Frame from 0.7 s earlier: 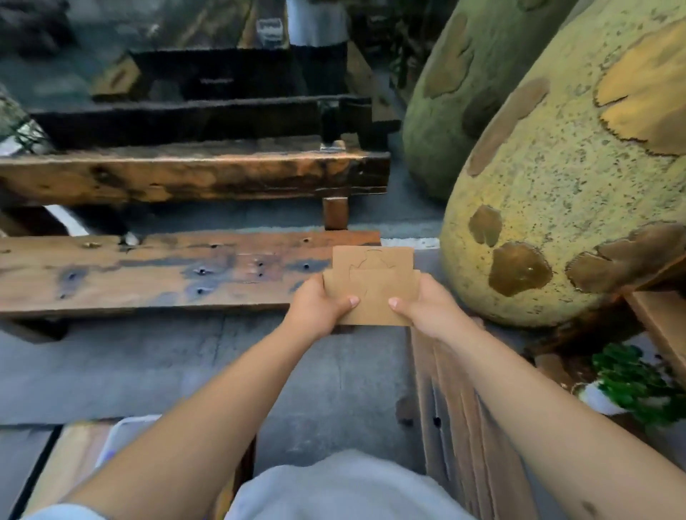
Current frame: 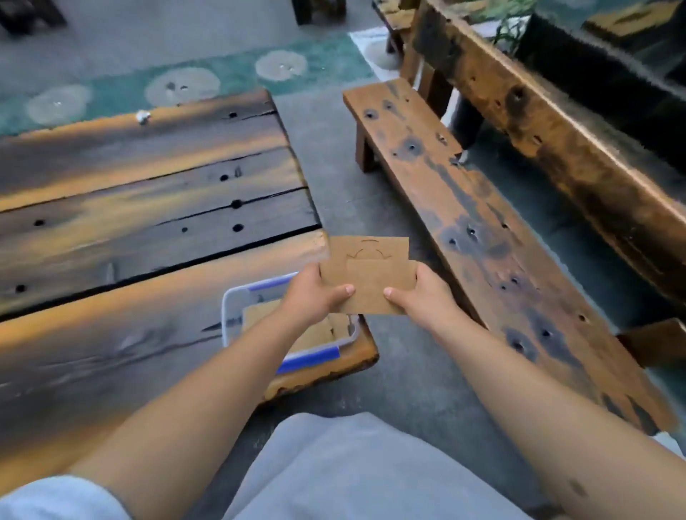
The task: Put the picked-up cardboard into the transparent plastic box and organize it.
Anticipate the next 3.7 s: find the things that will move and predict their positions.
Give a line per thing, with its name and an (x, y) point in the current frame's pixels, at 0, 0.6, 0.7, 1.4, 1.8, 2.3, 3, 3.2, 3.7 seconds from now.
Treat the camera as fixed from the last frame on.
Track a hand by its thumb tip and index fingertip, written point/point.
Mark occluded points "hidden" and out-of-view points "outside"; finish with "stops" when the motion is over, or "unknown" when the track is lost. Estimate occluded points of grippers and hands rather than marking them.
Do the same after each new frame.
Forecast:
brown die-cut cardboard pieces: (368, 276) (283, 320) (284, 323) (288, 325) (287, 324) stops
left hand: (355, 284)/(339, 270) (268, 332)/(249, 317) (267, 334)/(249, 316) (270, 340)/(249, 307) (278, 329)/(255, 311) (277, 321)/(267, 306) (257, 288)/(259, 314) (250, 283)/(267, 308) (239, 296)/(265, 315)
right hand: (384, 289)/(394, 269) (296, 326)/(309, 299) (298, 329)/(311, 301) (298, 335)/(315, 304) (294, 324)/(325, 291) (283, 316)/(301, 299) (310, 280)/(304, 305) (309, 280)/(297, 306) (296, 283)/(290, 307)

